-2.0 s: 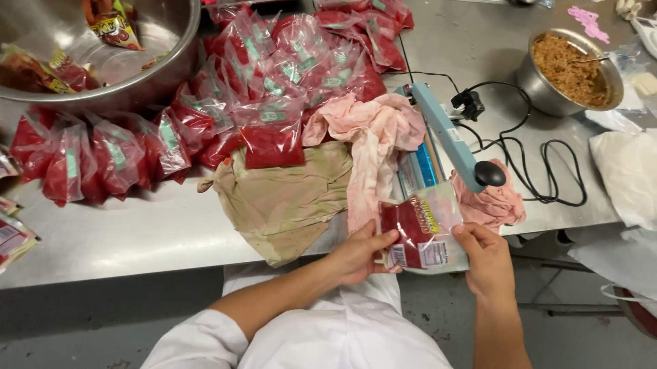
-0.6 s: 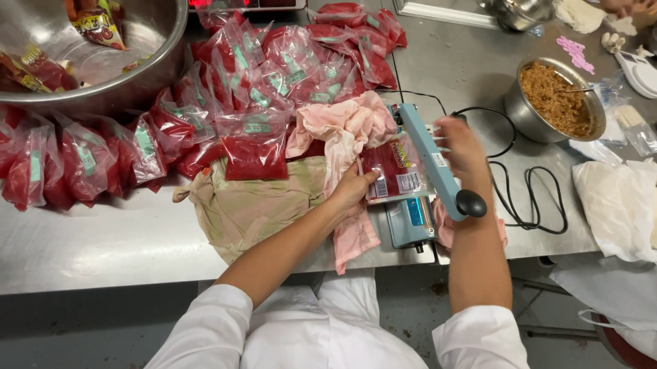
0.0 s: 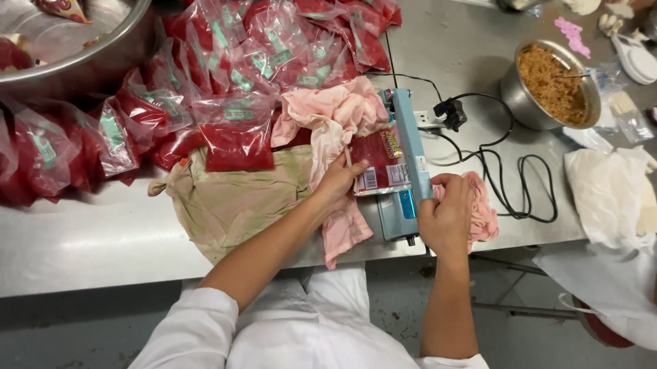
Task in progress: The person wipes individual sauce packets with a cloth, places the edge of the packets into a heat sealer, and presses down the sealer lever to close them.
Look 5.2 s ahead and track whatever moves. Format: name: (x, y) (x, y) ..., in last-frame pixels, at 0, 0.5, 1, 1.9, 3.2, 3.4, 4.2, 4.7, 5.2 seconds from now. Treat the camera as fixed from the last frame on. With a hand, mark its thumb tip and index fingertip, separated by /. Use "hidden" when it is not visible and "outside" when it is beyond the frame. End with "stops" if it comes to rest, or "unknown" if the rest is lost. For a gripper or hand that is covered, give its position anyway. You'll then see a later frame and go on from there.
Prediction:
red printed sauce packet: (380, 162) (379, 160) (378, 161) (374, 160) (234, 215) (243, 221) (229, 213) (385, 220) (384, 165)
left hand: (369, 162)/(362, 151) (371, 162)/(364, 152) (371, 161)/(364, 153) (375, 162)/(370, 147) (227, 209)/(213, 171) (224, 200)/(226, 183) (209, 192)/(197, 171) (377, 213)/(375, 203) (369, 163)/(365, 150)
right hand: (431, 203)/(435, 183) (434, 203)/(432, 188) (434, 201)/(432, 187) (436, 198)/(432, 186) (285, 201)/(284, 205) (279, 205)/(280, 210) (262, 199)/(262, 202) (482, 200)/(471, 198) (441, 186)/(442, 164)

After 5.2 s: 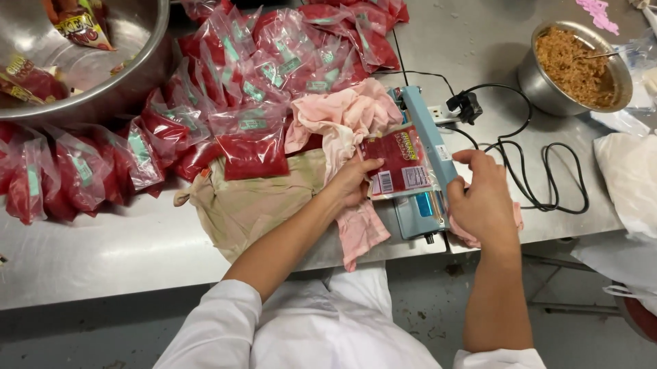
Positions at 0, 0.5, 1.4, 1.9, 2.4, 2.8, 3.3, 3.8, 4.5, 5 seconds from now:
red printed sauce packet: (398, 163) (394, 160) (396, 163) (252, 229) (224, 235) (224, 235) (233, 226) (240, 219) (242, 216) (241, 207)
long pale pink cloth: (344, 131) (344, 131) (344, 131) (334, 159) (356, 176) (366, 182) (318, 240) (323, 243) (363, 213) (369, 237)
left hand: (384, 162)/(380, 149) (380, 160)/(378, 151) (389, 165)/(384, 151) (259, 221)/(249, 188) (354, 147)/(369, 137) (371, 211)/(375, 202) (263, 277)/(271, 259) (260, 276)/(267, 268) (271, 236)/(267, 229) (268, 239)/(269, 236)
right hand: (457, 182)/(457, 160) (447, 197)/(447, 182) (461, 164)/(459, 151) (329, 164)/(346, 119) (335, 209)/(359, 158) (374, 181)/(388, 162) (284, 263)/(263, 239) (302, 275)/(271, 260) (305, 185)/(327, 150) (304, 233)/(311, 208)

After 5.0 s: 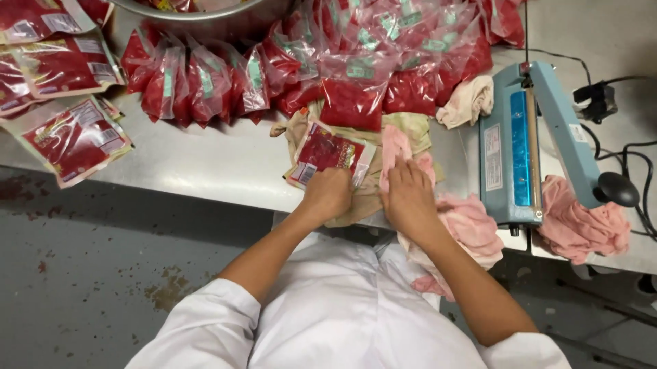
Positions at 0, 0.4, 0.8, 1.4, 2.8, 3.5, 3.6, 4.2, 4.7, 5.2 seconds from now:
red printed sauce packet: (330, 157) (325, 162) (328, 160) (330, 167) (331, 165) (332, 162) (329, 150) (51, 66) (37, 23) (37, 23)
long pale pink cloth: (443, 217) (430, 221) (432, 222) (431, 225) (431, 223) (452, 205) (462, 159) (426, 150) (449, 140) (445, 125)
left hand: (344, 193)/(344, 192) (344, 185)/(341, 191) (344, 183)/(340, 188) (340, 213)/(339, 213) (342, 215)/(342, 215) (344, 206)/(346, 188) (341, 187)/(340, 168) outside outside outside
right hand: (378, 198)/(391, 176) (364, 207)/(353, 184) (368, 207)/(354, 190) (364, 215)/(347, 207) (371, 199)/(349, 189) (463, 119)/(455, 118) (506, 108)/(504, 112) (389, 193)/(411, 151) (452, 178)/(444, 155) (439, 176)/(434, 159)

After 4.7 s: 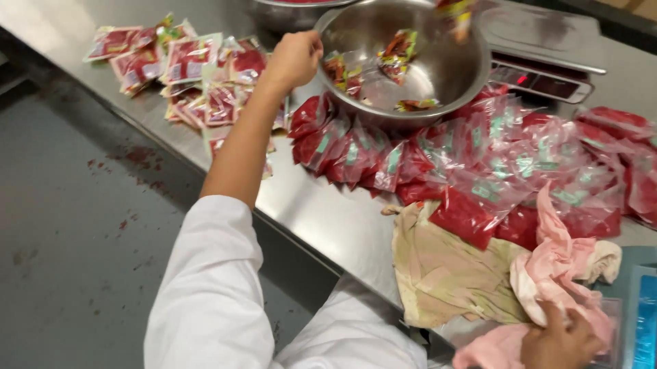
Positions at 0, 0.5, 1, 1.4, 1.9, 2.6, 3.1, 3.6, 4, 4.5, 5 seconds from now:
red printed sauce packet: hidden (382, 92) (382, 92) (386, 87) (467, 114) (472, 272) (465, 266) (456, 269) (457, 266) stops
long pale pink cloth: (554, 287) (553, 269) (554, 271) (555, 273) (547, 296) (547, 296) (547, 296) (547, 296) (547, 296) (540, 305) (470, 300)
left hand: (313, 52)/(316, 54) (346, 61)/(346, 58) (386, 95)/(368, 92) (385, 66)/(385, 70) (474, 78)/(481, 76) (456, 270)/(461, 246) (441, 243)/(443, 248) (429, 239)/(431, 248) (431, 235)/(435, 238) (442, 233)/(441, 233) (437, 242)/(439, 243)
right hand: (548, 328)/(546, 300) (531, 317)/(531, 298) (530, 321)/(533, 301) (529, 323)/(533, 299) (557, 273)/(558, 250) (490, 279)/(489, 275) (503, 276)/(503, 279) (490, 283)/(488, 286) (499, 280)/(498, 275) (542, 272)/(569, 247) (425, 280)/(440, 213)

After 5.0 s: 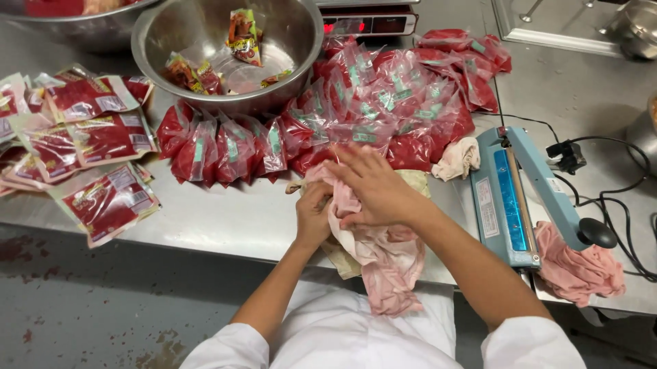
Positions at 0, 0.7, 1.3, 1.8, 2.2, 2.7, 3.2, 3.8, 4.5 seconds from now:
red printed sauce packet: (366, 205) (363, 208) (355, 200) (426, 215) (504, 255) (497, 194) (487, 194) stops
long pale pink cloth: (375, 231) (413, 231) (460, 153) stops
blue heat sealer with lever: (529, 195) (529, 195) (529, 195) (529, 195) (529, 195) (529, 195) (511, 193) stops
left hand: (340, 194)/(341, 195) (349, 197)/(351, 202) (328, 189)/(330, 191) (372, 214)/(391, 211) (492, 249)/(484, 241) (482, 196)/(469, 185) (480, 195)/(468, 181) (479, 192)/(467, 185) (482, 189)/(471, 183)
right hand: (338, 232)/(326, 167) (403, 212)/(394, 195) (373, 199)/(372, 165) (465, 219)/(470, 233) (543, 260)/(541, 263) (555, 202)/(547, 198) (546, 237)/(553, 222) (545, 239)/(549, 227) (547, 238)/(548, 232)

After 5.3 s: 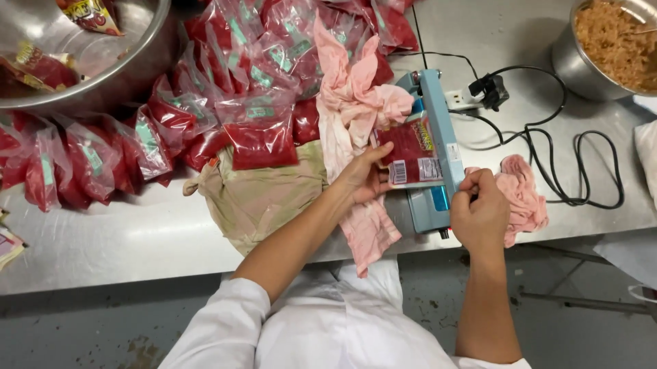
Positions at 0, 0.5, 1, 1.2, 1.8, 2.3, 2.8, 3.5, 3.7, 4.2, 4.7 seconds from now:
red printed sauce packet: (410, 153) (410, 151) (412, 153) (391, 162) (266, 212) (266, 213) (242, 180) (252, 209) (242, 218) (229, 236) (249, 212)
long pale pink cloth: (354, 113) (354, 113) (354, 113) (354, 113) (354, 113) (351, 151) (272, 241) (333, 219) (309, 222) (295, 222) (356, 210)
left hand: (394, 147)/(391, 145) (414, 152)/(406, 138) (414, 157)/(399, 137) (386, 169)/(379, 144) (255, 200)/(261, 181) (262, 212)/(256, 177) (218, 233)/(221, 237) (210, 239)/(219, 243) (212, 238)/(218, 244) (212, 239)/(216, 242) (218, 238)/(210, 225)
right hand: (464, 198)/(463, 194) (464, 197)/(462, 194) (473, 186)/(466, 185) (489, 171)/(489, 150) (315, 198)/(320, 199) (347, 117)/(347, 89) (238, 238)/(216, 216) (313, 213)/(308, 202) (264, 214)/(252, 200) (239, 222)/(226, 202) (327, 198)/(323, 168)

